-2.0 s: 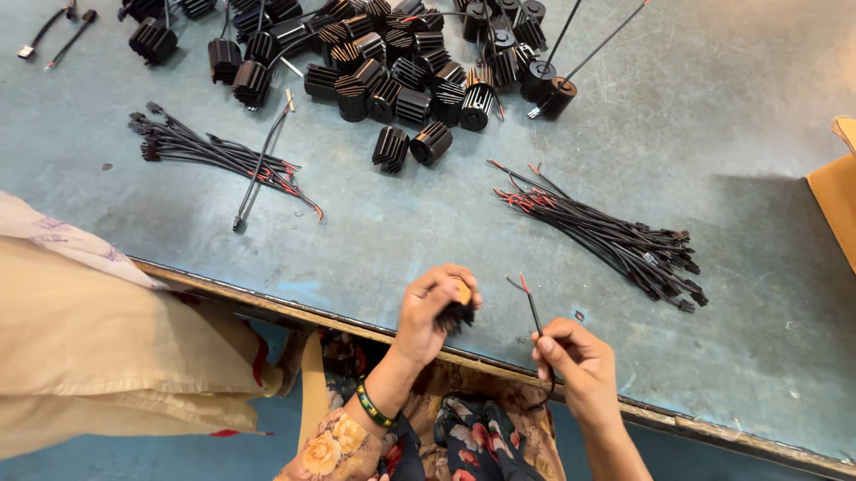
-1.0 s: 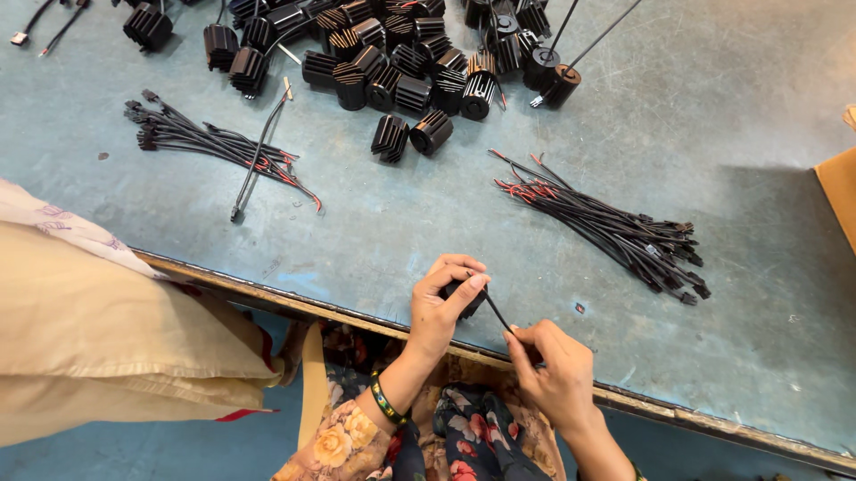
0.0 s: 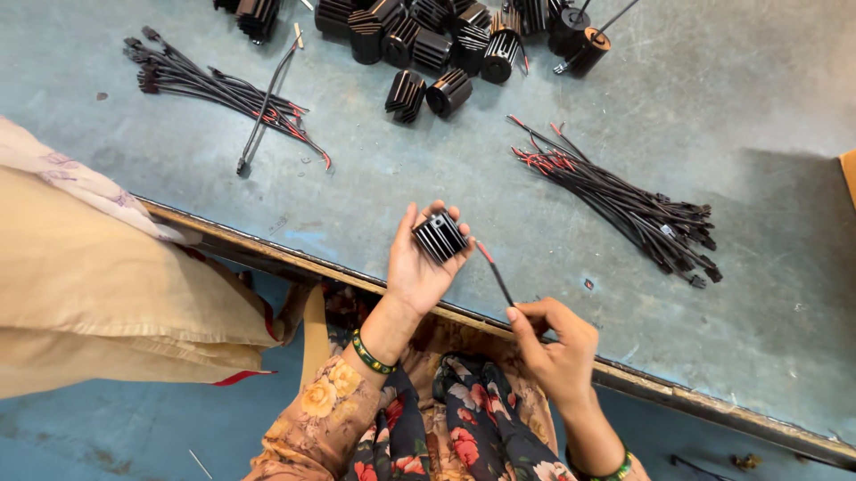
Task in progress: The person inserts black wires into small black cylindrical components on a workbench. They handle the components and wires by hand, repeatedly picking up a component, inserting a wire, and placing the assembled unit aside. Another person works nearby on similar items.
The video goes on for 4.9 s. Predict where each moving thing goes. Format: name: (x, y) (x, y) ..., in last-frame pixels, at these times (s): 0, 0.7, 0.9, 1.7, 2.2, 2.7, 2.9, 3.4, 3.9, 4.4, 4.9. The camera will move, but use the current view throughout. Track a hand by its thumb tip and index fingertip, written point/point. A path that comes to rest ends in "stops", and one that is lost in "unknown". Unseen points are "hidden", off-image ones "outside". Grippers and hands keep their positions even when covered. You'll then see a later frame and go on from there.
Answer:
black finned cylindrical heat sink: (439, 237) (442, 243) (441, 242) (435, 242) (429, 234) (456, 243) (466, 257) (478, 270) (475, 275) (483, 272) (500, 288)
black wire with red tip: (504, 287) (474, 279) (473, 279) (470, 281) (474, 281) (505, 314) (503, 323) (506, 329) (493, 314) (501, 263) (599, 258)
left hand: (410, 206)/(435, 206) (416, 213)/(438, 214) (415, 213)/(437, 214) (415, 216)/(438, 214) (413, 210)/(437, 225) (457, 219)/(478, 236) (462, 232)/(490, 251) (465, 250)/(482, 261) (482, 256)/(483, 263) (502, 254)/(503, 257) (529, 300)/(525, 282)
right hand: (514, 308)/(519, 309) (484, 299)/(491, 301) (484, 300)/(490, 302) (478, 296)/(487, 294) (494, 309)/(490, 305) (515, 341)/(522, 337) (516, 343)/(515, 340) (508, 342)/(513, 341) (505, 320)/(495, 321) (503, 304)/(491, 302) (624, 229)/(618, 235)

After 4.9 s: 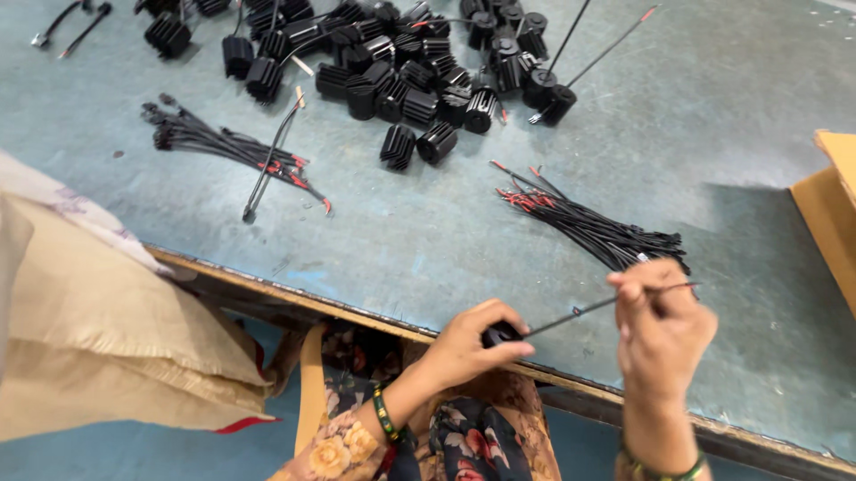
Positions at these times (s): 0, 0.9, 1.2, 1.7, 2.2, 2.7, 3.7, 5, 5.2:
black finned cylindrical heat sink: (502, 338) (524, 102) stops
black wire with red tip: (595, 306) (534, 32) stops
left hand: (531, 349)/(526, 331) (463, 260)/(468, 259) (465, 260)/(469, 262) (467, 268)/(471, 270) (474, 271)/(479, 273) (474, 271)/(479, 274) (492, 290)/(482, 284) (483, 285)/(482, 287) (483, 285)/(480, 288)
right hand: (616, 278)/(610, 283) (562, 65)/(580, 46) (572, 84)/(580, 78) outside outside outside (504, 243)/(483, 226) (570, 161)/(561, 164) (555, 177)/(556, 175)

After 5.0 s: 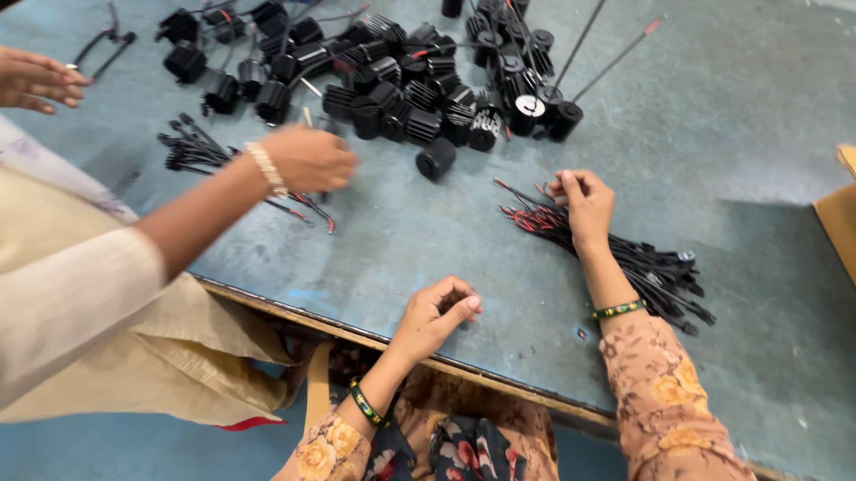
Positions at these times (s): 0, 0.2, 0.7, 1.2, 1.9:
right hand: (566, 173)/(557, 176) (550, 190)/(552, 187) (551, 205)/(557, 200) (546, 205)/(549, 197) (601, 51)/(571, 68)

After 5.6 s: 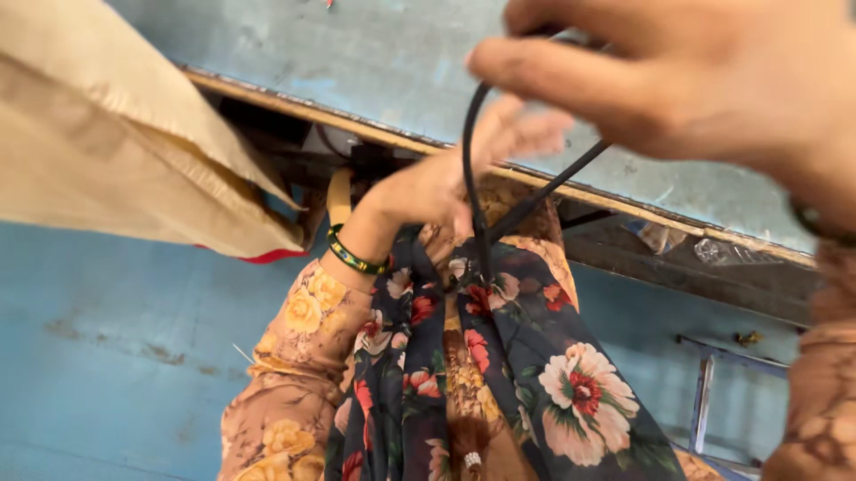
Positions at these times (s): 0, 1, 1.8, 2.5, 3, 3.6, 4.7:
black finned cylindrical heat sink: outside outside outside outside (475, 67) (472, 95) (472, 94)
black wire with red tip: hidden hidden hidden hidden (592, 15) (540, 52) (539, 53)
left hand: (452, 226)/(521, 89) (435, 122)/(430, 131) (466, 288)/(486, 270) outside (449, 32)/(481, 37) (445, 59)/(471, 56) (448, 62)/(472, 61)
right hand: (557, 57)/(528, 36) (573, 181)/(571, 170) (676, 68)/(669, 67) (641, 49)/(648, 43) (613, 43)/(622, 31) (576, 67)/(580, 51) (568, 75)/(571, 61)

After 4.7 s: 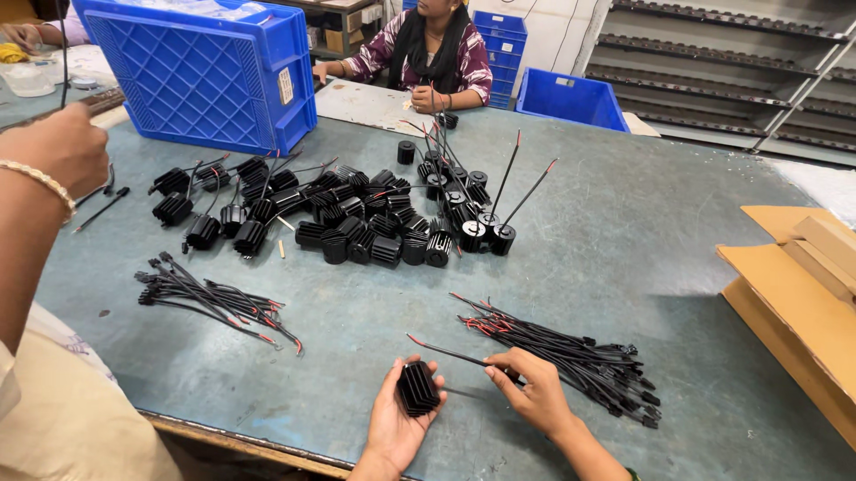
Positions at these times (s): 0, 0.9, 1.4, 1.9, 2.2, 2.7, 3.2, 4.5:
black finned cylindrical heat sink: (417, 387) (417, 389) (419, 387) (419, 383) (419, 385) (417, 364) (418, 375) (422, 372)
black wire with red tip: (464, 357) (464, 360) (463, 359) (523, 342) (651, 414) (462, 352) (464, 356) (476, 366)
left hand: (396, 364)/(416, 360) (397, 365)/(418, 360) (397, 365)/(418, 361) (397, 358)/(418, 354) (396, 361)/(417, 357) (396, 359)/(412, 343) (400, 362)/(417, 352) (403, 364)/(429, 357)
right hand: (490, 373)/(489, 361) (489, 374)/(489, 363) (490, 372)/(489, 362) (537, 335)/(537, 327) (666, 400)/(683, 385) (490, 376)/(490, 374) (492, 378)/(493, 372) (508, 384)/(508, 379)

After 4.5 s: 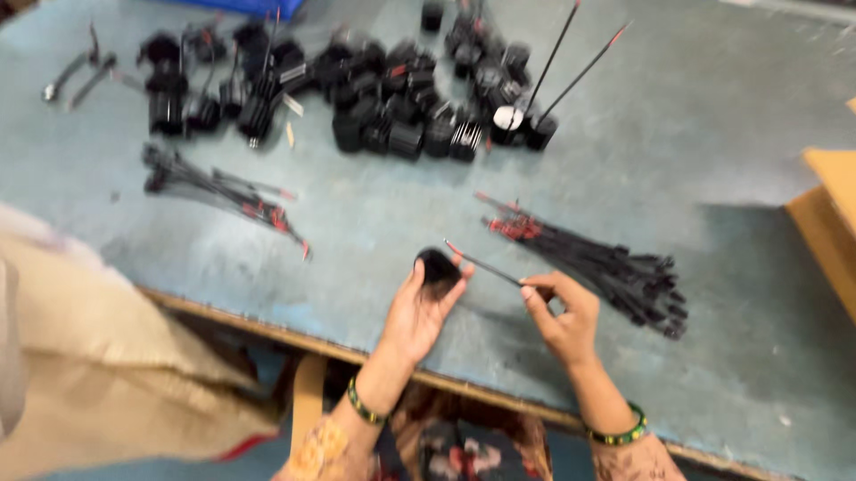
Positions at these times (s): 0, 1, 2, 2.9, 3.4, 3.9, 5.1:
black finned cylindrical heat sink: (436, 271) (448, 279) (488, 314) (533, 143) (546, 181) stops
black wire with red tip: (495, 271) (489, 292) (505, 358) (564, 86) hidden hidden hidden
bunch of black heat sinks with wires: (536, 127) (536, 127) (536, 127) (536, 127) (536, 127) (502, 103) (487, 58)
left hand: (416, 263)/(444, 258) (430, 274)/(429, 253) (488, 328)/(492, 303) (480, 304)/(478, 281) (486, 308)/(484, 290) (218, 133)/(224, 131) (227, 200)/(241, 197)
right hand: (528, 292)/(528, 287) (514, 303)/(516, 297) (493, 300)/(496, 283) (571, 69)/(581, 66) (542, 135)/(608, 139) (489, 107)/(549, 61) (498, 33)/(506, 28)

